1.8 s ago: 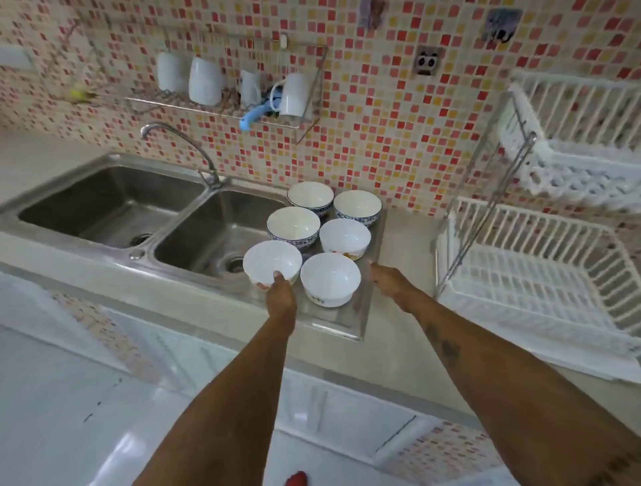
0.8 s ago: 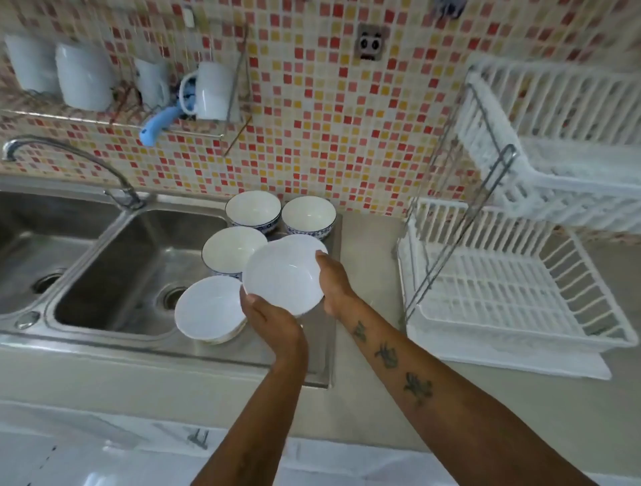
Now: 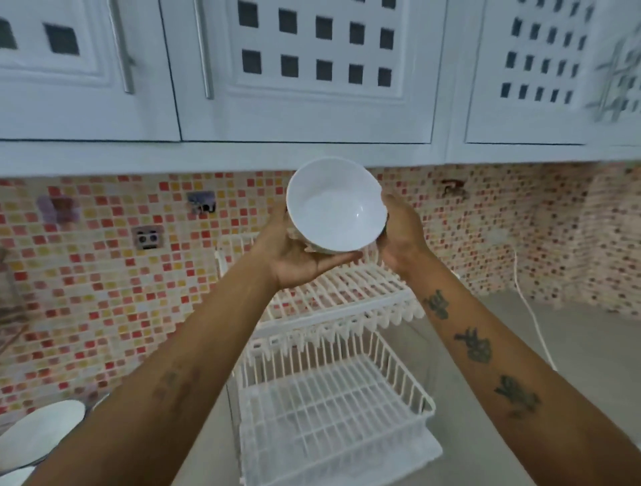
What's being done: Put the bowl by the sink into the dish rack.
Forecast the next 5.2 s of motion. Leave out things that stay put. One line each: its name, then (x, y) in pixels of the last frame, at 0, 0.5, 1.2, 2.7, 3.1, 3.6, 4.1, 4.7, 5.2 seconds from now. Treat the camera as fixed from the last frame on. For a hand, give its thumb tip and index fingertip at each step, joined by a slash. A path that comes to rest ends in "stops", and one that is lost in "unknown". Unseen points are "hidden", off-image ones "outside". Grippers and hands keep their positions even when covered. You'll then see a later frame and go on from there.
white bowl with orange floral print: (337, 204) (375, 259) (376, 274) hidden hidden (366, 279) stops
white bowl with printed design: hidden hidden hidden outside outside outside (321, 225) (390, 230) (385, 257)
left hand: (307, 192)/(338, 216) (389, 270)/(363, 244) (384, 283)/(361, 254) outside outside outside (296, 204)/(326, 222) (382, 225)/(358, 217) (386, 264)/(357, 231)
right hand: (378, 195)/(361, 190) (380, 228)/(380, 248) (381, 253)/(387, 249) outside outside outside (351, 219)/(349, 193) (410, 202)/(389, 226) (389, 237)/(386, 235)

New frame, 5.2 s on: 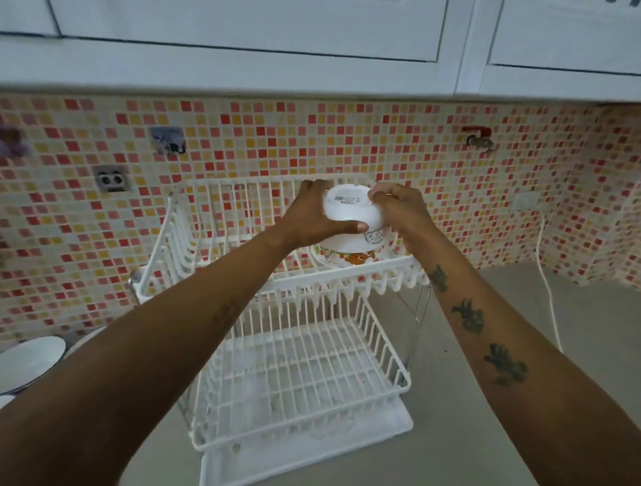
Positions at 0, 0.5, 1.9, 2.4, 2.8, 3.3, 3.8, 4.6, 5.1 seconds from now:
white bowl with printed design: (353, 216) (352, 232) hidden hidden hidden (354, 246) stops
white bowl with orange print and lettering: (49, 424) (49, 424) (49, 424) (76, 416) (70, 414) outside (237, 173) (354, 209) (356, 223)
left hand: (361, 225)/(333, 184) (361, 239)/(336, 204) outside (54, 442)/(63, 436) (46, 446)/(59, 423) outside (183, 149)/(239, 161) (355, 235)/(338, 185) (352, 252)/(337, 205)
right hand: (371, 192)/(370, 190) (370, 208)/(368, 204) (37, 370)/(64, 358) (98, 419)/(112, 401) (96, 413)/(107, 394) (21, 223)/(23, 176) (285, 180)/(285, 125) (367, 182)/(367, 192) (364, 205)/(367, 210)

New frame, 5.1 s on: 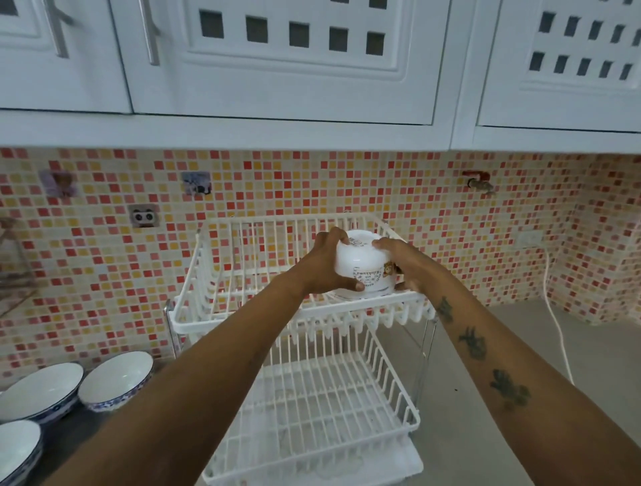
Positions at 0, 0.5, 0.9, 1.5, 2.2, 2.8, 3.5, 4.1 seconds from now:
blue-patterned white bowl: (17, 450) (17, 450) (17, 450) (17, 450) outside (9, 294) (257, 227) (275, 277)
left hand: (361, 287)/(347, 243) (278, 223)/(267, 213) outside outside outside outside (216, 194)/(249, 221) (270, 308)/(254, 256)
right hand: (372, 244)/(375, 248) (330, 208)/(331, 205) (32, 253)/(29, 251) outside/(3, 412) (20, 461)/(30, 455) (62, 272)/(68, 270) (296, 208)/(295, 206) (268, 251)/(277, 259)

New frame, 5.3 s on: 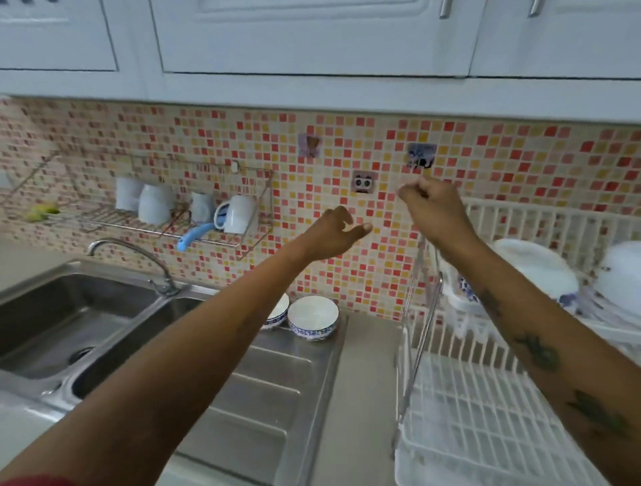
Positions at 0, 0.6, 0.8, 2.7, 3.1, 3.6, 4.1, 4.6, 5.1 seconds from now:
blue-patterned white bowl: (312, 317) (312, 317) (311, 316) (491, 219) (564, 225) (535, 249) (524, 264) stops
left hand: (371, 224)/(353, 226) (275, 302)/(275, 325) (295, 310)/(293, 326) (445, 179)/(494, 202) (607, 239)/(560, 194) (573, 274)/(515, 209) (558, 288)/(504, 229) (566, 280)/(498, 215) (364, 205)/(367, 226)
right hand: (400, 184)/(395, 202) (318, 292)/(332, 300) (320, 307)/(336, 315) (625, 152)/(549, 182) (629, 160)/(583, 198) (562, 213)/(544, 231) (543, 235)/(525, 250) (548, 235)/(537, 240) (400, 166)/(394, 167)

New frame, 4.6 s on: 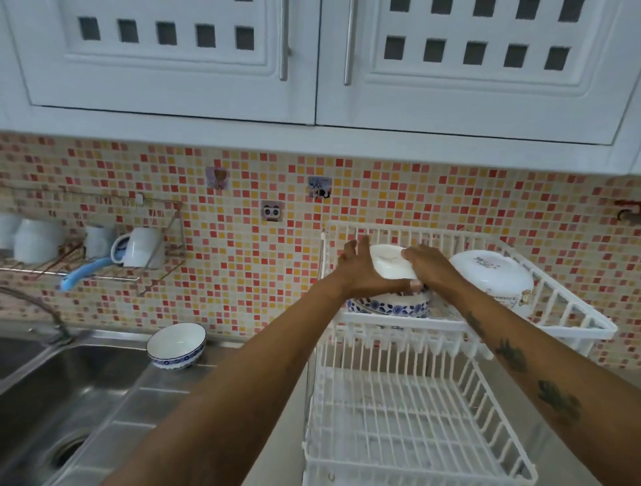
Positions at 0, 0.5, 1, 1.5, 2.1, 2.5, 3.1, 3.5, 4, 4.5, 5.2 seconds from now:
blue-patterned white bowl: (176, 346) (176, 346) (176, 346) (171, 344) (178, 343) (215, 296) (262, 246) (363, 221) (397, 243) (396, 260) (391, 269)
left hand: (412, 284)/(368, 235) (248, 231)/(257, 251) (106, 311)/(111, 332) (140, 336)/(146, 340) (153, 348)/(160, 332) (172, 286)/(200, 303) (219, 217)/(264, 230) (367, 217)/(349, 210) (413, 261)/(383, 207) (414, 279)/(384, 221) (408, 280)/(376, 231)
right hand: (405, 249)/(401, 254) (274, 195)/(273, 196) (146, 295)/(151, 295) (181, 329)/(191, 336) (186, 349)/(201, 339) (228, 295)/(237, 278) (298, 223)/(298, 203) (426, 165)/(403, 207) (410, 212)/(399, 233) (409, 232)/(397, 256) (415, 244)/(402, 263)

